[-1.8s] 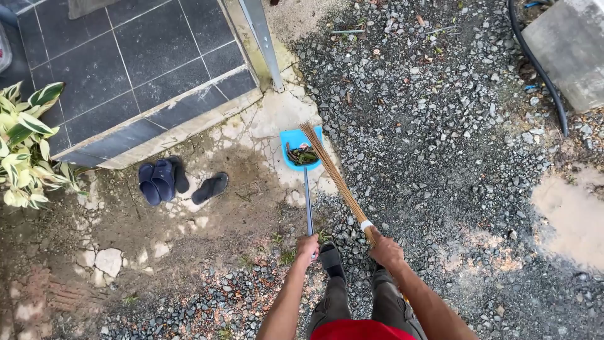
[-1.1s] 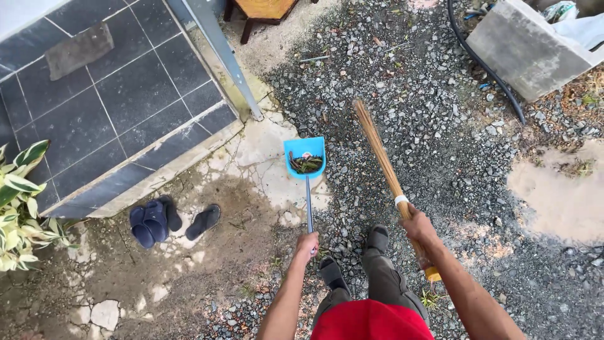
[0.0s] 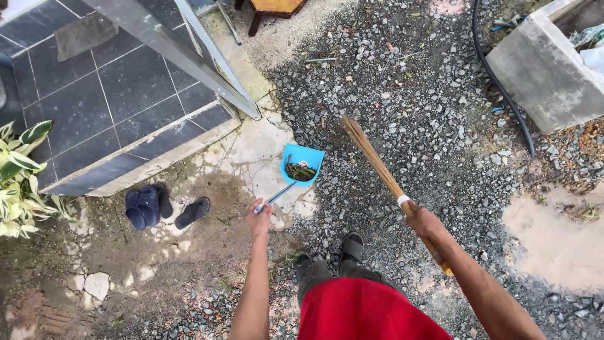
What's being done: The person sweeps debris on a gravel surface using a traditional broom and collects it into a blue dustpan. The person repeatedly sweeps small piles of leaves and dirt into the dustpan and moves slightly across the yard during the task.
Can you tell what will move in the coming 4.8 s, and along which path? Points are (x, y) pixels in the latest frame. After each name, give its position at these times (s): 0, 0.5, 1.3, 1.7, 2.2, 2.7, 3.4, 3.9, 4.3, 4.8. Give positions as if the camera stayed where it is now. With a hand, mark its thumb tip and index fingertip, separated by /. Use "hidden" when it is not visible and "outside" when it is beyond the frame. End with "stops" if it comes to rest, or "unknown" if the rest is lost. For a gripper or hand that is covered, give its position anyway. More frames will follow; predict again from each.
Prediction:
blue long-handled dustpan: (302, 165) (300, 161) (294, 153) (299, 155) (304, 158) (306, 157) (307, 159) (306, 157) (310, 156) (310, 153)
traditional stick broom: (388, 179) (354, 161) (348, 164) (376, 183) (371, 178) (369, 180) (388, 183) (369, 176) (393, 184) (368, 170)
left hand: (269, 203)/(262, 200) (270, 207)/(269, 202) (262, 193)/(265, 189) (267, 187)/(270, 182) (275, 190)/(277, 186) (276, 184)/(278, 179) (278, 186)/(280, 182) (283, 186)/(284, 182) (284, 178)/(287, 174) (285, 183)/(288, 180)
right hand: (404, 221)/(407, 204) (375, 197)/(373, 184) (371, 203)/(369, 190) (406, 233)/(406, 216) (394, 214)/(390, 201) (400, 227)/(396, 212) (428, 231)/(420, 214) (398, 210)/(393, 198) (429, 231)/(425, 215) (393, 205)/(391, 194)

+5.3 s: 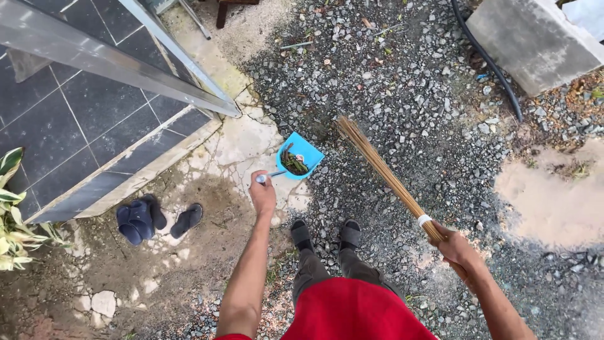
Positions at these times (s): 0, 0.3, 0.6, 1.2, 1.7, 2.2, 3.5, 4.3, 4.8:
blue long-handled dustpan: (299, 157) (303, 158) (307, 146) (305, 146) (304, 149) (301, 150) (273, 171) (249, 186) (239, 187)
traditional stick broom: (398, 189) (405, 187) (400, 185) (389, 199) (378, 192) (383, 194) (371, 181) (332, 210) (307, 227)
left hand: (267, 177)/(267, 173) (267, 158)/(266, 154) (284, 143)/(284, 139) (280, 139)/(281, 134) (281, 140)/(281, 134) (272, 145)/(270, 139) (233, 171)/(229, 169) (215, 185)/(214, 181) (216, 182)/(214, 177)
right hand: (429, 241)/(430, 224) (429, 244)/(433, 227) (425, 241)/(427, 223) (424, 263)/(426, 242) (409, 243)/(408, 225) (416, 250)/(418, 229) (407, 233)/(405, 216) (367, 264)/(368, 245) (345, 270)/(341, 251)

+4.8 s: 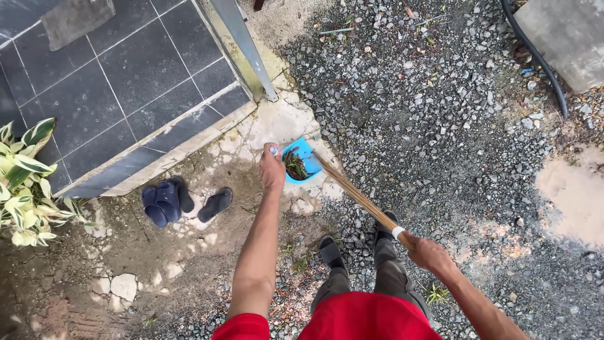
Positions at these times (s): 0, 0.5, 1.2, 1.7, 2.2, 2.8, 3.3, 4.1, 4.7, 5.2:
blue long-handled dustpan: (301, 161) (299, 168) (292, 178) (289, 179) (286, 185) (290, 185) (287, 189) (291, 189) (292, 187) (284, 181)
traditional stick broom: (369, 206) (398, 207) (369, 214) (355, 228) (367, 216) (369, 226) (358, 231) (367, 208) (368, 219) (361, 212)
left hand: (277, 154)/(276, 148) (269, 158)/(269, 154) (269, 167)/(267, 160) (269, 164)/(267, 157) (262, 176)/(257, 168) (266, 174)/(262, 167) (263, 174)/(260, 168) (259, 183)/(255, 179) (260, 175)/(254, 168) (257, 176)/(254, 171)
right hand: (413, 250)/(405, 232) (440, 268)/(437, 247) (408, 273)/(407, 252) (406, 286)/(401, 262) (402, 263)/(400, 246) (413, 275)/(408, 256) (406, 281)/(400, 265) (410, 257)/(403, 239) (416, 278)/(413, 254) (406, 268)/(400, 247)

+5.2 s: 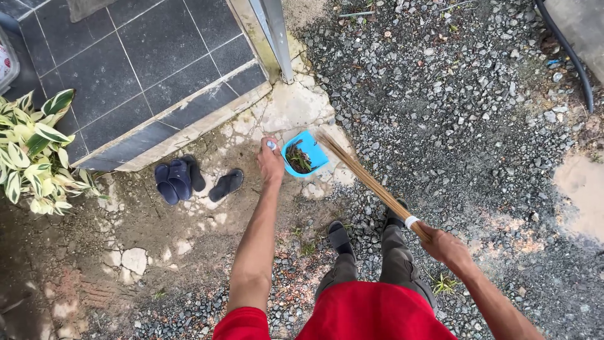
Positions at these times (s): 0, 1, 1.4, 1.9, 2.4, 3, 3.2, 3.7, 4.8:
blue long-handled dustpan: (304, 155) (310, 158) (310, 140) (305, 126) (336, 121) (351, 106) (351, 108) (341, 106) (341, 107)
traditional stick broom: (379, 191) (393, 206) (402, 207) (420, 201) (432, 160) (416, 97) (436, 121) (393, 85) (393, 86)
left hand: (277, 148)/(274, 143) (284, 143)/(283, 136) (262, 143)/(258, 136) (259, 139)/(254, 133) (286, 124)/(281, 120) (319, 117)/(313, 118) (324, 120)/(322, 114) (322, 113)/(321, 111) (324, 121)/(323, 118)
right hand: (424, 247)/(418, 227) (444, 261)/(440, 238) (463, 268)/(455, 244) (471, 267)/(467, 244) (452, 211)/(454, 194) (438, 137)/(435, 127) (476, 164)/(468, 152) (424, 121)/(418, 110) (422, 119)/(415, 110)

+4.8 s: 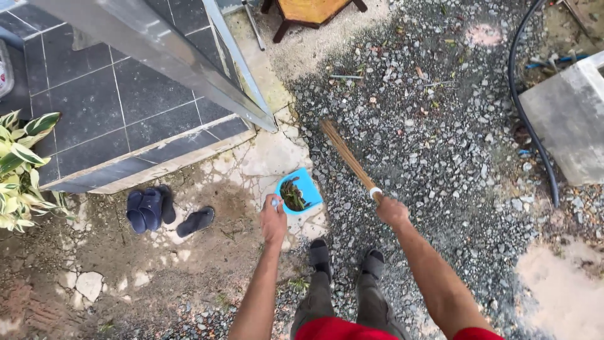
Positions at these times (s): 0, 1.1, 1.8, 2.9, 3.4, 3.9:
blue long-handled dustpan: (298, 192) (336, 185) (334, 181) (333, 178) (335, 183) (334, 183)
traditional stick broom: (359, 170) (420, 187) (420, 165) (415, 193) (387, 184) (419, 193)
left hand: (280, 203)/(279, 200) (306, 194)/(306, 191) (310, 191)/(309, 187) (311, 191)/(312, 185) (312, 197)/(313, 192) (318, 191)/(318, 187)
right hand: (381, 208)/(377, 196) (437, 230)/(434, 217) (441, 217)/(438, 202) (462, 237)/(453, 227) (422, 225)/(414, 213) (460, 242)/(449, 227)

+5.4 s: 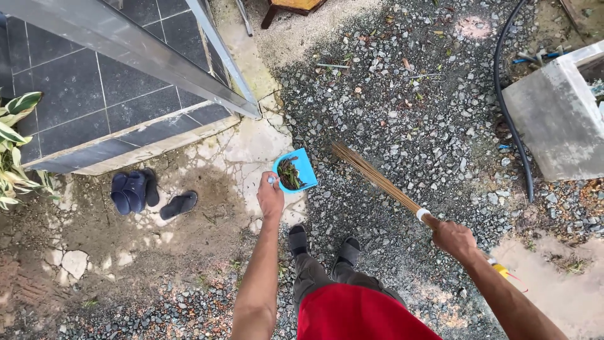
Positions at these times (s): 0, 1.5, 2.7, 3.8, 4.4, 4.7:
blue long-handled dustpan: (294, 171) (287, 167) (282, 159) (287, 165) (292, 168) (294, 169)
traditional stick broom: (394, 192) (348, 166) (354, 178) (366, 191) (378, 203) (385, 198)
left hand: (276, 181)/(275, 177) (272, 180)/(270, 176) (258, 172)/(258, 170) (265, 174)/(265, 170) (270, 176)/(270, 172) (276, 175)/(275, 171)
right hand: (439, 232)/(427, 219) (382, 200)/(375, 190) (383, 223)/(383, 216) (393, 243)/(391, 228) (412, 251)/(406, 236) (423, 253)/(418, 236)

